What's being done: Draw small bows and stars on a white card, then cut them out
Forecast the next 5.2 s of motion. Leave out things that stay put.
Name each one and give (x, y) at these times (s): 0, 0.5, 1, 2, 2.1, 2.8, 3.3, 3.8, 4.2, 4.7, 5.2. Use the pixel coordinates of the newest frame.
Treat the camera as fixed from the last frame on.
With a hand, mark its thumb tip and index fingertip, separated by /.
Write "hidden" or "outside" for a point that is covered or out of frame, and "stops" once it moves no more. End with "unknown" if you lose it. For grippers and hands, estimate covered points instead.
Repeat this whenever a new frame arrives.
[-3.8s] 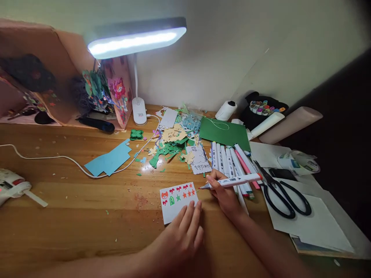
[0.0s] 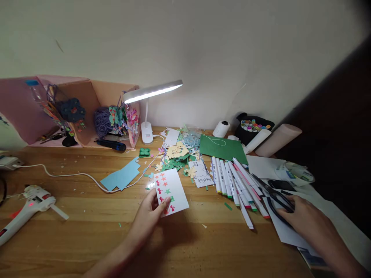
white card with drawn bows and stars: (171, 192) (165, 171) (169, 182) (170, 185) (172, 186) (173, 189) (177, 194) (179, 198) (178, 199) (179, 206) (180, 207)
large black scissors: (272, 196) hidden hidden (191, 230) (191, 231) (192, 231) (191, 229) (191, 230) (191, 230) (193, 233) (193, 230)
left hand: (173, 196)/(171, 191) (166, 180)/(163, 178) (168, 189)/(166, 186) (171, 191)/(169, 186) (173, 193)/(171, 187) (172, 189)/(173, 187) (175, 193)/(177, 195) (179, 195)/(179, 200) (175, 192)/(175, 199) (176, 194)/(172, 209) (180, 196)/(176, 210)

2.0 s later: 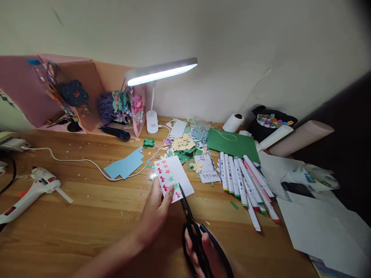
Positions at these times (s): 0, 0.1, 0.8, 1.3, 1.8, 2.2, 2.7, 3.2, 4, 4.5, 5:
white card with drawn bows and stars: (173, 178) (176, 181) (176, 184) (180, 189) (183, 193) (181, 194) (181, 201) (183, 202) (184, 208) (183, 208) (183, 205)
large black scissors: (192, 227) (193, 228) (194, 227) (193, 225) (193, 226) (193, 226) (196, 230) (196, 227) (200, 222) (198, 223) (200, 216)
left hand: (175, 186)/(172, 180) (176, 188)/(174, 181) (175, 183)/(176, 181) (178, 187)/(180, 189) (182, 190)/(182, 195) (178, 187)/(178, 194) (180, 189)/(174, 203) (184, 191)/(178, 204) (189, 196)/(183, 209) (190, 197)/(185, 209) (190, 194)/(186, 204)
right hand: (205, 234)/(187, 250) (206, 231)/(185, 249) (200, 234)/(187, 250) (204, 233)/(188, 249) (202, 234)/(181, 245) (200, 234)/(183, 247) (201, 232)/(185, 249) (200, 228)/(187, 249) (204, 212)/(190, 252) (195, 218)/(189, 253) (200, 211)/(190, 230)

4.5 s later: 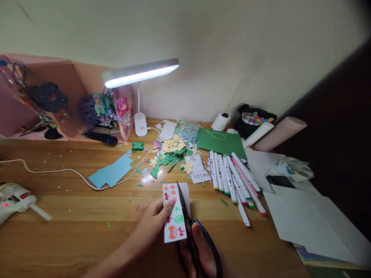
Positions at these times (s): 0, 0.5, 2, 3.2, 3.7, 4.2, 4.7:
white card with drawn bows and stars: (174, 212) (174, 209) (167, 193) (171, 202) (162, 212) (157, 222) (158, 220)
large black scissors: (190, 225) (191, 219) hidden (193, 218) (191, 224) (188, 231) (188, 230)
blank white card strip: (185, 198) hidden (175, 217) stops
left hand: (181, 200)/(176, 213) (180, 197)/(178, 207) (174, 192)/(172, 201) (179, 201)/(176, 199) (163, 197)/(166, 204) (172, 200)/(172, 208) (173, 199)/(171, 209)
right hand: (187, 221)/(183, 258) (192, 213)/(183, 233) unknown

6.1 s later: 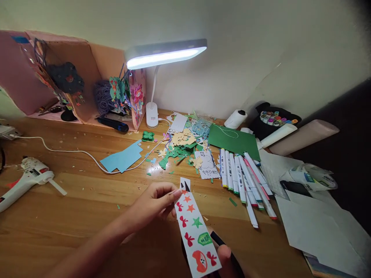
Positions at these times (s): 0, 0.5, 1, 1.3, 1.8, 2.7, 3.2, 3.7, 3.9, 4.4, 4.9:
white card with drawn bows and stars: (195, 229) (194, 212) (210, 219) (204, 225) (208, 218) (194, 231) (159, 213) (152, 211) (151, 212) (147, 211) (147, 212)
large black scissors: (216, 239) (204, 255) (193, 233) (194, 243) (196, 234) (216, 246) (193, 232) (193, 233) (193, 235) (192, 240) (193, 240)
left hand: (184, 191)/(177, 208) (179, 182)/(176, 197) (186, 194)/(178, 214) (183, 190)/(174, 208) (187, 194)/(183, 210) (181, 187)/(176, 203) (174, 181)/(172, 192) (174, 184)/(173, 192) (173, 184)/(172, 193) (173, 188)/(170, 197) (172, 188)/(171, 197)
right hand: (224, 246)/(180, 240) (207, 229)/(181, 258) (195, 224)/(180, 250) (203, 235)/(197, 262) (197, 218)/(189, 247) (194, 238)/(194, 269) (196, 233)/(193, 261) (198, 235)/(194, 264) (197, 239)/(196, 267) (192, 242)/(198, 269) (193, 242)/(198, 269)

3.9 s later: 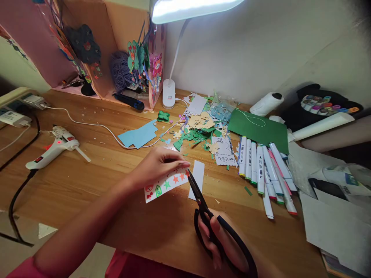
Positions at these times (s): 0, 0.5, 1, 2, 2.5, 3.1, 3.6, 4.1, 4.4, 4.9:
white card with drawn bows and stars: (166, 185) (162, 184) (162, 185) (177, 192) (173, 189) (180, 164) (189, 165) (180, 152) (178, 153) (176, 155)
large black scissors: (206, 212) (205, 216) (205, 216) (206, 207) (207, 209) (218, 198) (219, 198) (213, 203) (211, 204) (209, 206)
left hand: (190, 163)/(187, 172) (189, 167)/(185, 175) (188, 166)/(185, 175) (194, 161)/(192, 169) (193, 161)/(193, 168) (184, 149)/(185, 159) (203, 178)/(200, 171) (187, 153)/(178, 168) (192, 159)/(184, 172) (189, 169)/(183, 170)
right hand: (212, 216)/(206, 239) (206, 218)/(208, 241) (206, 218)/(208, 240) (216, 211)/(201, 229) (214, 217)/(204, 233) (230, 201)/(215, 218) (229, 200)/(210, 214) (223, 210)/(207, 223) (224, 211)/(206, 224) (231, 216)/(204, 231)

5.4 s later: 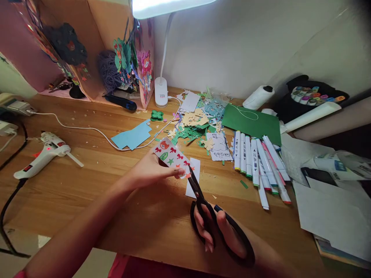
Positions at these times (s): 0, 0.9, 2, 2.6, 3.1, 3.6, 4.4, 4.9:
white card with drawn bows and stars: (172, 158) (175, 158) (177, 160) (176, 156) (177, 156) (177, 156) (176, 163) (180, 154)
large black scissors: (203, 205) (202, 212) (202, 213) (204, 208) (206, 206) (205, 205) (208, 199) (207, 202)
left hand: (185, 172)/(182, 171) (182, 176)/(179, 175) (180, 176)/(175, 178) (184, 172)/(181, 173) (187, 170)/(184, 169) (188, 171)/(186, 172) (194, 171)/(193, 176) (192, 162)/(186, 171)
right hand: (222, 213)/(201, 230) (220, 225)/(206, 237) (225, 221)/(206, 240) (224, 219)/(205, 234) (227, 218)/(206, 232) (227, 216)/(204, 229) (233, 213)/(202, 218) (233, 220)/(204, 221)

